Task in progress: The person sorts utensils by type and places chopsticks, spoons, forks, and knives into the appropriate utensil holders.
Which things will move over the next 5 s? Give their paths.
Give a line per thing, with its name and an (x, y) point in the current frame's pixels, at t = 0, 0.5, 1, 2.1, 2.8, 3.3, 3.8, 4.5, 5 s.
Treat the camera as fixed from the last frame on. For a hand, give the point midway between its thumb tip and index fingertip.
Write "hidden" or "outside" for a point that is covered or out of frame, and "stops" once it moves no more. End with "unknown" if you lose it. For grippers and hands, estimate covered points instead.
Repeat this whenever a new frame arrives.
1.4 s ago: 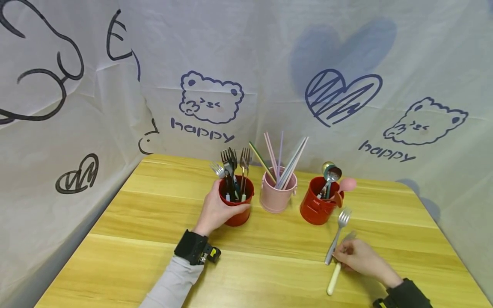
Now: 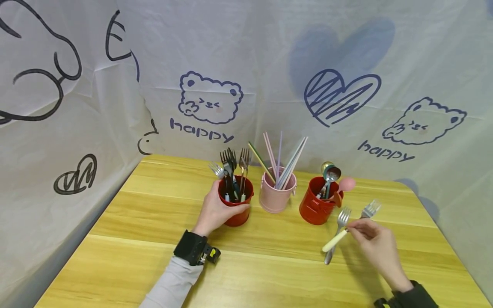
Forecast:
fork with cream handle: (349, 228) (343, 214) (318, 201) (249, 171) hidden hidden hidden hidden hidden
right hand: (341, 224) (336, 212) (312, 200) (248, 168) (249, 184) (261, 199) (280, 220) (316, 234) (334, 228)

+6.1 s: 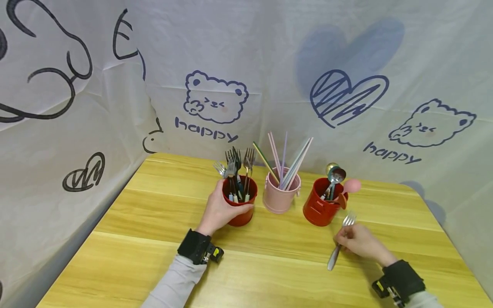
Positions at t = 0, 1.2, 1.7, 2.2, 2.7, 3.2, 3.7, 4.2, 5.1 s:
all-metal silver fork: (340, 241) (339, 247) (338, 252) (337, 257) (340, 255) (344, 254) (348, 250) (352, 241) (350, 210)
right hand: (329, 237) (327, 239) (328, 246) (326, 249) (331, 241) (333, 238) (340, 231) (346, 227) (344, 201)

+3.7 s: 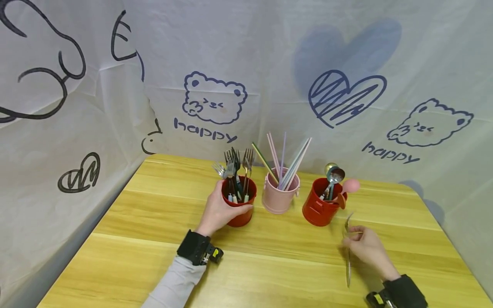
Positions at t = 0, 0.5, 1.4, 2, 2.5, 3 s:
all-metal silver fork: (347, 250) (351, 241) (349, 210) (306, 182) (272, 165) (256, 164)
right hand: (339, 231) (345, 226) (343, 201) (300, 179) (268, 163) (253, 156)

